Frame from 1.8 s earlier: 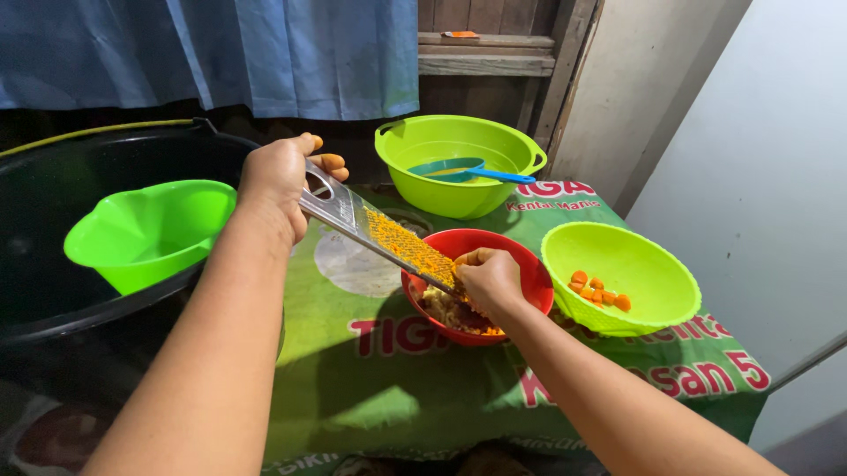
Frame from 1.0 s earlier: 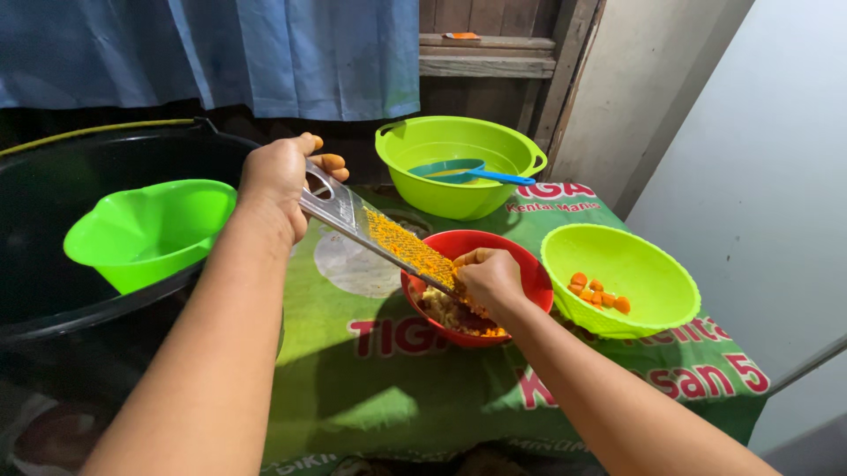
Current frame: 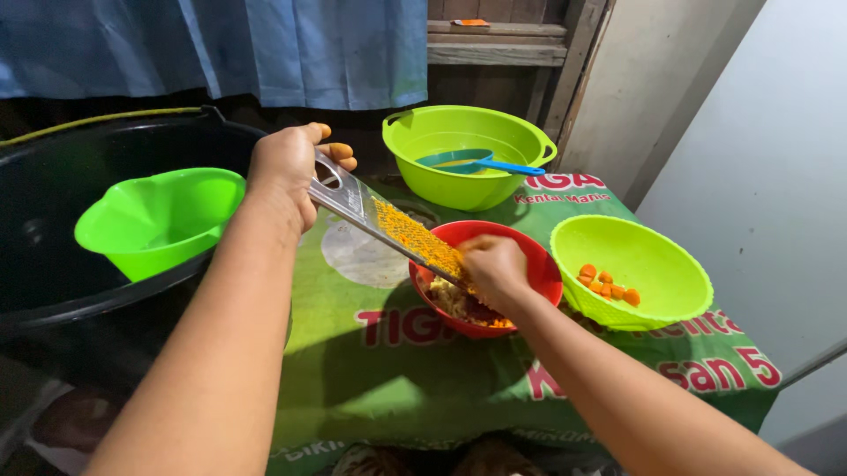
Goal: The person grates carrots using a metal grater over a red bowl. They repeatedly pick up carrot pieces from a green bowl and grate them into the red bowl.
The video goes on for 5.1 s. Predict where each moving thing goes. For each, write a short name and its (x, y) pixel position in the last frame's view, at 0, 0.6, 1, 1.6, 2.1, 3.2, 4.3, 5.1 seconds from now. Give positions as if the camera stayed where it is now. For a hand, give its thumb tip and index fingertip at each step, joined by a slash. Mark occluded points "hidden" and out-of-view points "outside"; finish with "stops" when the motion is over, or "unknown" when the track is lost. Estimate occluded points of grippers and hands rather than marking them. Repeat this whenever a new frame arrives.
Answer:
small carrot piece: (461, 255) (461, 254) (465, 250) (439, 239) (427, 236) (446, 246) (462, 254) (460, 253)
right hand: (466, 258)/(459, 252) (461, 252)/(457, 247) (461, 248)/(455, 243) (447, 244)/(439, 235) (439, 243)/(428, 232) (445, 247)/(447, 243) (467, 256)/(458, 248) (463, 256)/(454, 249)

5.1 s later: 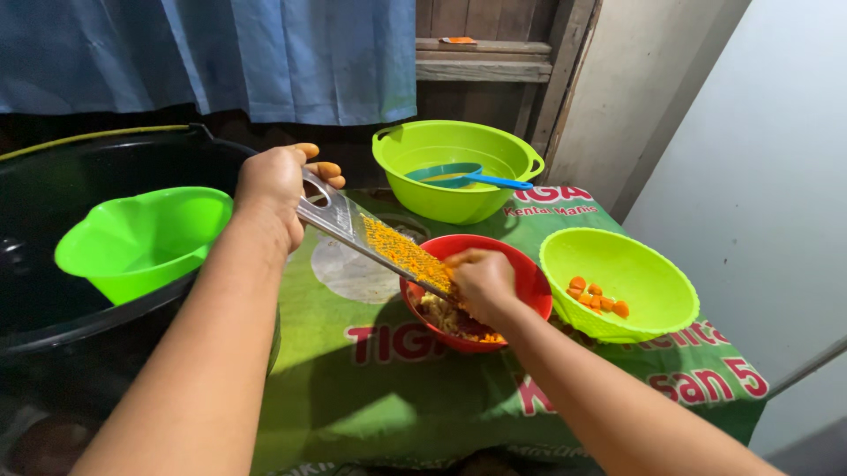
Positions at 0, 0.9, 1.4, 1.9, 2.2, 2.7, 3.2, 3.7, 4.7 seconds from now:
small carrot piece: (450, 268) (456, 270) (470, 278) (463, 275) (436, 257) (453, 268) (465, 269) (463, 272) (433, 252)
right hand: (453, 271)/(444, 264) (463, 274)/(451, 267) (471, 273)/(461, 269) (467, 270)/(456, 265) (440, 257)/(430, 250) (458, 267)/(450, 260) (468, 263)/(459, 259) (466, 264)/(457, 261) (436, 261)/(430, 249)

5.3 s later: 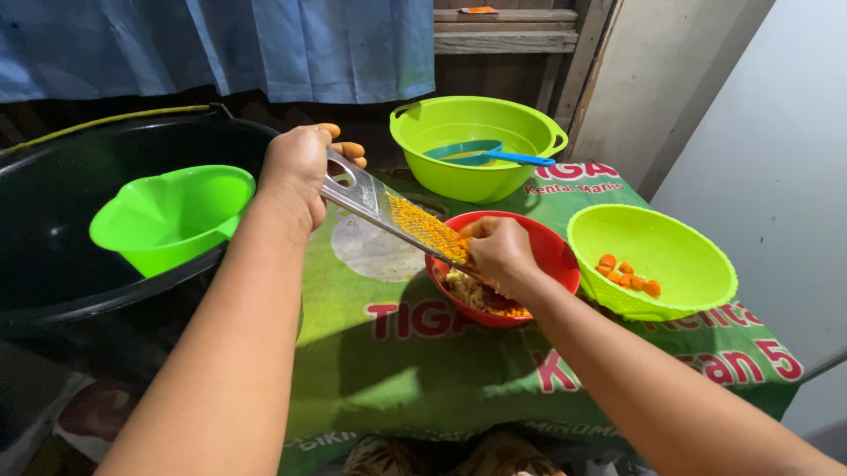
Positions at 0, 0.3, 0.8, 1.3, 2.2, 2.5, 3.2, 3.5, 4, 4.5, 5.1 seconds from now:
red plastic bowl: (502, 268) (502, 268) (502, 268) (502, 268) (502, 268) (502, 268) (501, 268) (503, 272) (491, 282) stops
small carrot piece: (466, 238) (437, 226) (447, 227) (454, 234) (441, 225) (469, 238) (519, 241) (515, 237) (478, 245) (478, 260) (457, 240)
left hand: (323, 132)/(336, 127) (321, 133)/(334, 126) (319, 131)/(333, 126) (321, 132)/(335, 126) (324, 136)/(337, 126) (324, 137)/(338, 126) (326, 130)/(338, 124) (325, 134)/(339, 127) (320, 127)/(329, 111) (307, 127)/(322, 113) (309, 132)/(324, 116)
right hand: (467, 243)/(461, 239) (440, 228)/(434, 224) (448, 232)/(443, 227) (454, 234)/(454, 232) (449, 231)/(440, 228) (471, 241)/(465, 238) (520, 238)/(519, 234) (518, 232)/(520, 218) (480, 242)/(484, 228) (475, 257)/(466, 253) (468, 244)/(457, 241)

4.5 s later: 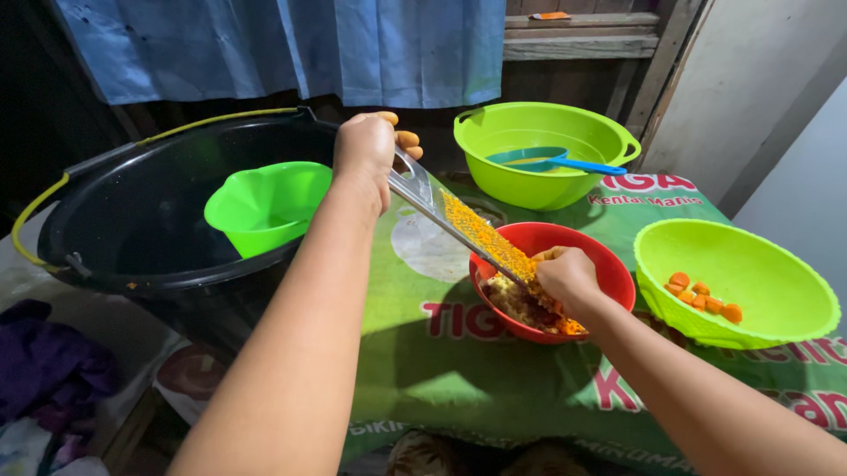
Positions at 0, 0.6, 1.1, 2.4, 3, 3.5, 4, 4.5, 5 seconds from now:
small carrot piece: (536, 263) (516, 242) (506, 237) (500, 232) (504, 244) (517, 253) (514, 246) (506, 241) (527, 256)
right hand: (533, 260)/(525, 255) (526, 247)/(516, 243) (512, 242)/(502, 235) (506, 243)/(497, 235) (512, 251)/(503, 240) (522, 257)/(514, 248) (522, 248)/(521, 250) (519, 247)/(509, 238) (534, 258)/(519, 248)

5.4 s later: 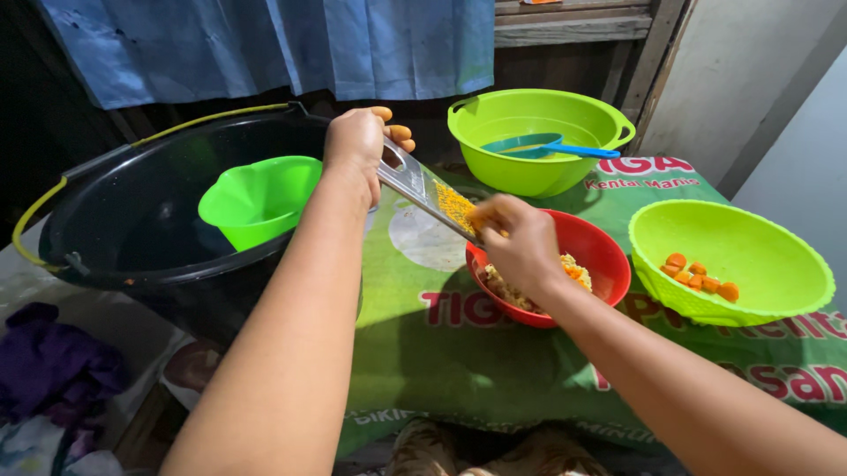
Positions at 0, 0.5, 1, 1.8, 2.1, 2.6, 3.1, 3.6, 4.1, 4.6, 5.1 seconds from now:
flat metal grater: (445, 205) (453, 211) (458, 215) (461, 215) (458, 215) (451, 207) stops
small carrot piece: hidden hidden hidden hidden (657, 233) (482, 212) (476, 202) (471, 200) (464, 194) (467, 197) (475, 201)
right hand: (485, 228)/(477, 214) (542, 253)/(532, 244) (584, 246)/(571, 233) (662, 288)/(660, 279) (656, 229)/(654, 227) (495, 214)/(489, 207) (480, 200)/(479, 197) (478, 204)/(475, 196) (469, 197)/(467, 190) (473, 199)/(469, 191) (480, 208)/(475, 201)

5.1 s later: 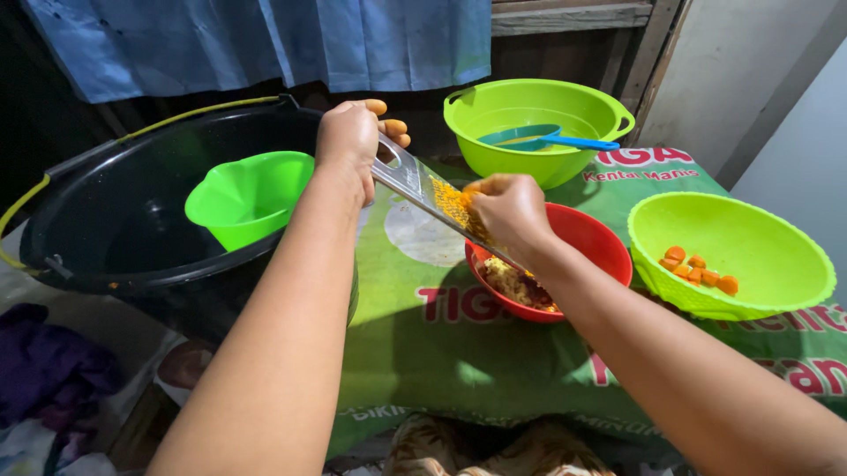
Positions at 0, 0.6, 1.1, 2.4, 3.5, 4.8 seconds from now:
small carrot piece: (470, 194) (508, 224) (481, 210) (534, 249) (522, 237) (514, 228)
right hand: (475, 202)/(470, 195) (509, 228)/(511, 227) (489, 219)/(486, 212) (529, 245)/(526, 242) (522, 232)/(518, 233) (520, 223)/(519, 229)

